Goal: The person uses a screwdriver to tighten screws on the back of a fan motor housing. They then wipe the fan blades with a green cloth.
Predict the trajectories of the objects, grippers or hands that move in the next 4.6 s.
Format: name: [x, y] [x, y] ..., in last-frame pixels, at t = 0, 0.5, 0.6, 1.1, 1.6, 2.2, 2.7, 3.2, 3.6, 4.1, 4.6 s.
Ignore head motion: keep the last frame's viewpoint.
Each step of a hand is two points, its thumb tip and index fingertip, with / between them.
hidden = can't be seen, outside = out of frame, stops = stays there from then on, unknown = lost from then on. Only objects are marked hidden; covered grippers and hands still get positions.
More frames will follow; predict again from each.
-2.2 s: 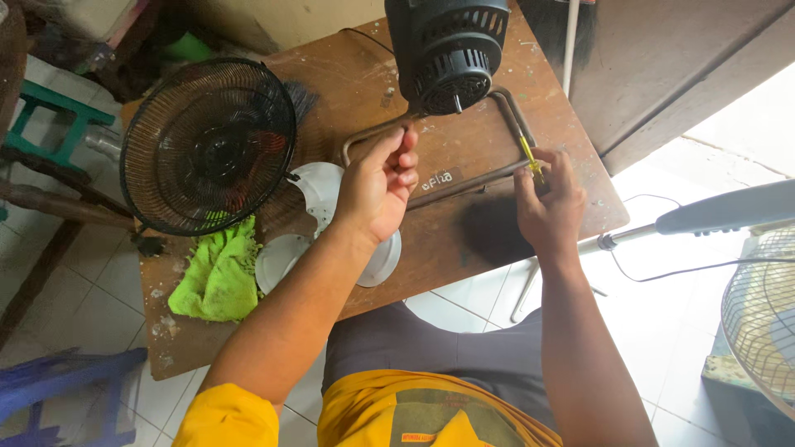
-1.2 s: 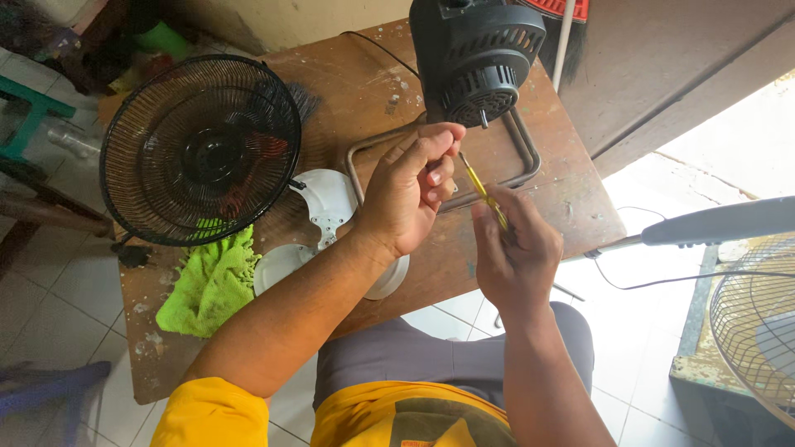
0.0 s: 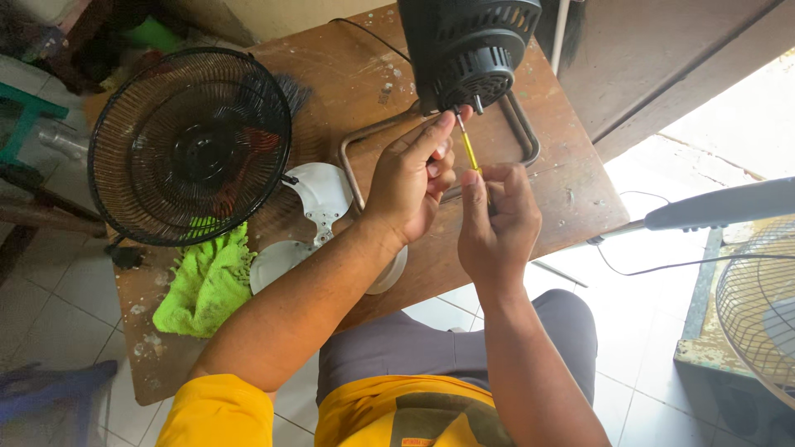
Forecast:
yellow screwdriver: [472, 156] [472, 153] [468, 154] [466, 177] [458, 178] [453, 177] [454, 173] [493, 163] [480, 154] [477, 146] [473, 146]
black fan motor housing on stand: [470, 47] [470, 47] [470, 47] [470, 47] [470, 47] [470, 47] [470, 47] [470, 47] [474, 29] [468, 35] [470, 37]
left hand: [444, 118]/[466, 114] [450, 119]/[475, 121] [446, 119]/[471, 121] [448, 117]/[465, 123] [441, 121]/[459, 128] [434, 117]/[454, 133] [386, 86]/[401, 91] [402, 69]/[404, 73] [440, 14]/outside [440, 31]/outside [442, 30]/outside
right hand: [472, 175]/[479, 180] [470, 168]/[475, 171] [466, 168]/[476, 166] [460, 198]/[484, 198] [449, 204]/[486, 177] [435, 207]/[480, 179] [449, 190]/[479, 175] [485, 171]/[508, 178] [477, 169]/[498, 172] [481, 157]/[496, 169] [477, 149]/[492, 165]

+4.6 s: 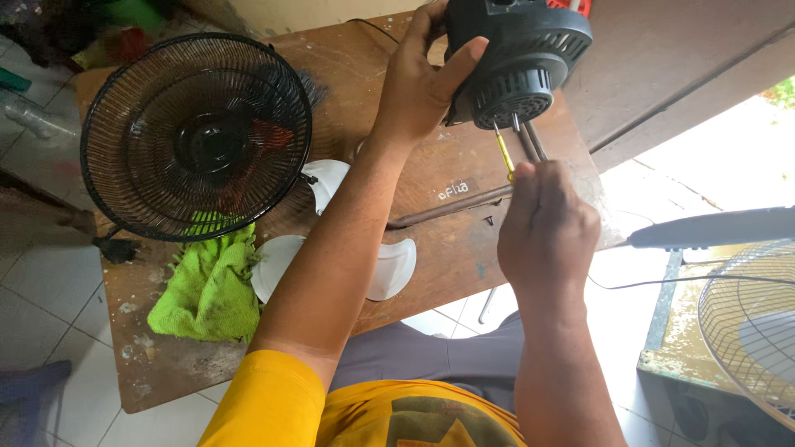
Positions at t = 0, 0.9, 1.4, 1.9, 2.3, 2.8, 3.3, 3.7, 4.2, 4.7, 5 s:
yellow screwdriver: [508, 165] [512, 172] [507, 156] [509, 155] [505, 153] [508, 151] [512, 174] [510, 172] [514, 171] [505, 154] [523, 186]
left hand: [483, 49]/[465, 4] [484, 50]/outside [485, 50]/outside [484, 49]/[465, 3] [487, 49]/[468, 1] [486, 52]/[465, 3] [488, 52]/[466, 5] [485, 53]/[464, 4] [485, 51]/[462, 6] [486, 53]/outside outside
right hand: [512, 169]/[526, 186] [500, 169]/[524, 175] [508, 169]/[518, 184] [512, 172]/[528, 187] [512, 166]/[513, 179] [508, 169]/[521, 184] [503, 174]/[527, 180] [503, 175]/[524, 179] [508, 166]/[526, 169] [505, 167]/[513, 176] [521, 202]/[528, 206]

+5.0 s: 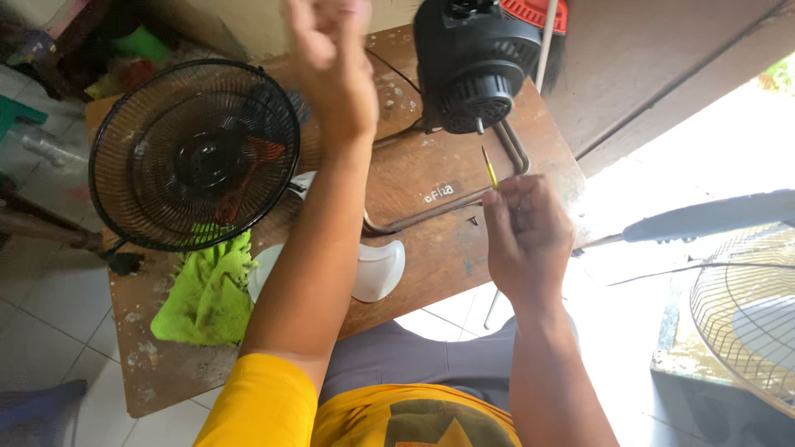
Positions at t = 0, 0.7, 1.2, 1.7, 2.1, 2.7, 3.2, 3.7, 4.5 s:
yellow screwdriver: [492, 178] [559, 207] [603, 211] [625, 217] [612, 217] [562, 207] [558, 202] [540, 185] [518, 169]
small black screw: hidden hidden hidden [587, 208] [573, 203] [550, 166] [552, 167] [523, 146] [491, 121]
left hand: [369, 4]/outside [527, 153]/[558, 156] [556, 169]/[578, 170] [578, 203]/[586, 212] [567, 186]/[570, 194] [546, 154]/[550, 163] [550, 158]/[551, 166] [510, 144]/[524, 145] [482, 132]/[499, 130]
right hand: [491, 193]/[498, 196] [539, 211]/[537, 202] [572, 214]/[573, 202] [599, 216]/[594, 201] [576, 220]/[593, 201] [562, 226]/[571, 220] [561, 224]/[568, 215] [540, 203]/[548, 200] [517, 178]/[526, 172]

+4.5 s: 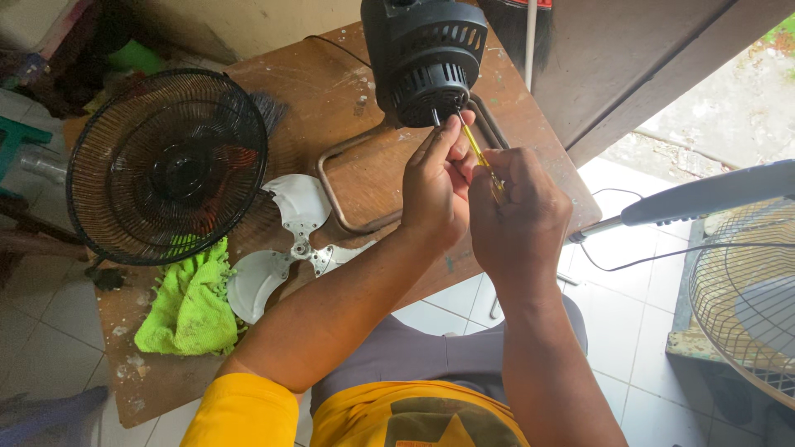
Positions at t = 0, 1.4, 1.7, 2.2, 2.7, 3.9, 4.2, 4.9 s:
yellow screwdriver: [482, 160] [487, 177] [481, 162] [479, 164] [480, 161] [477, 150] [479, 152] [491, 169]
left hand: [448, 122]/[467, 119] [464, 130]/[478, 142] [461, 131]/[480, 142] [460, 132]/[480, 143] [460, 131]/[483, 145] [378, 42]/outside [410, 74]/outside [278, 111]/outside
right hand: [482, 170]/[490, 162] [476, 195]/[510, 181] [494, 179]/[500, 194] [491, 185]/[492, 199] [492, 181]/[500, 193] [476, 154]/[488, 155] [478, 156]/[488, 156] [510, 181]/[503, 169]

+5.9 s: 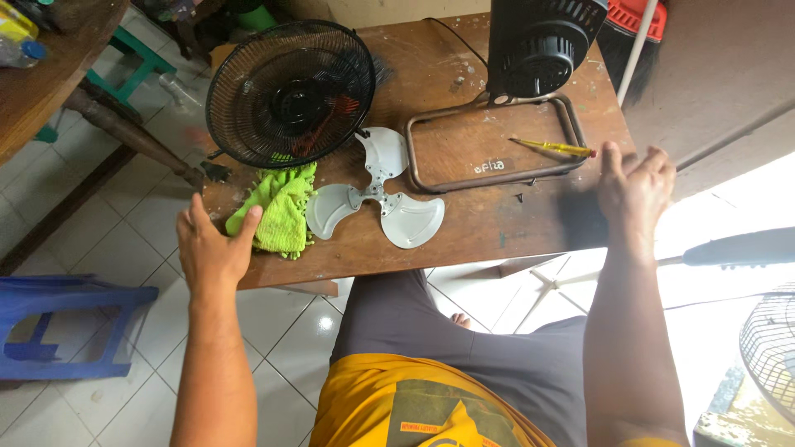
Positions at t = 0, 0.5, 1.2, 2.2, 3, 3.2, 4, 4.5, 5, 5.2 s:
green cloth: [276, 209] [276, 209] [276, 209] [276, 209] [276, 209] [282, 216] [527, 210] [539, 210] [518, 213] [509, 212]
white three-blade fan propeller: [375, 191] [375, 191] [375, 191] [375, 191] [375, 191] [375, 191] [388, 196] [401, 212] [370, 182] [375, 204]
brown wooden table: [420, 151] [426, 146] [433, 137] [434, 148] [430, 156] [434, 136] stops
left hand: [262, 209]/[198, 191] [267, 216]/[208, 197] [271, 235]/[219, 210] [286, 228]/[248, 219] [272, 243]/[241, 238] [272, 231]/[251, 230] [402, 210]/[379, 174] [409, 217]/[394, 209] [386, 200]/[400, 195] [386, 203]/[403, 213]
right hand: [612, 145]/[653, 148] [615, 163]/[638, 169] [598, 170]/[641, 159] [591, 186]/[641, 175] [595, 188]/[642, 174] [607, 178]/[633, 165] [538, 215]/[526, 190] [529, 214]/[532, 192] [516, 220]/[516, 190] [508, 217]/[512, 192]

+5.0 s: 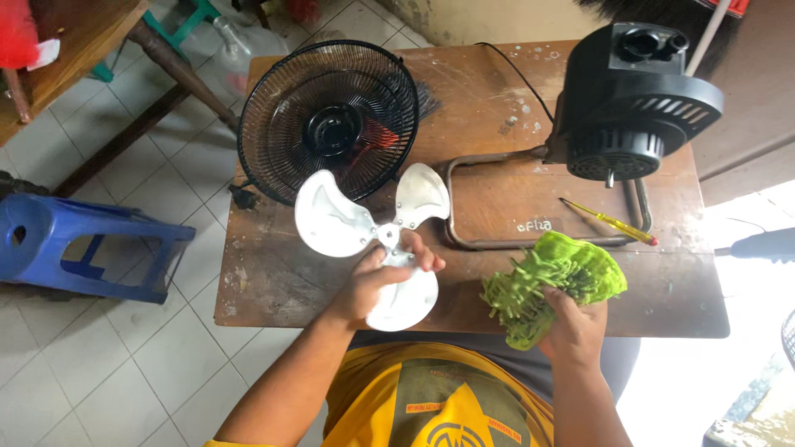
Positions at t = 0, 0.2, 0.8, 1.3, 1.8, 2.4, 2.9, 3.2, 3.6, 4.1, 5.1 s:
green cloth: [553, 283] [543, 281] [508, 289] [428, 226] [441, 235] [447, 239] [451, 222] [445, 225] [451, 229] [438, 234] [452, 235]
white three-blade fan propeller: [388, 235] [393, 248] [382, 258] [399, 286] [399, 284] [393, 287] [396, 286] [395, 287] [390, 281] [388, 291] [390, 291]
left hand: [403, 266]/[419, 256] [404, 255]/[421, 263] [401, 264]/[418, 245] [399, 275]/[407, 275] [401, 278]/[414, 271] [396, 285]/[418, 253] [397, 285]/[415, 249] [398, 284]/[417, 247] [387, 276]/[408, 248] [388, 285]/[414, 248] [393, 287]/[419, 256]
right hand: [549, 291]/[557, 255] [541, 287]/[550, 258] [530, 267]/[524, 251] [443, 235]/[462, 203] [445, 249]/[449, 226] [444, 241]/[452, 232] [450, 226]/[452, 220] [446, 224]/[449, 216] [454, 234]/[454, 231] [437, 243]/[438, 235] [450, 251]/[450, 230]

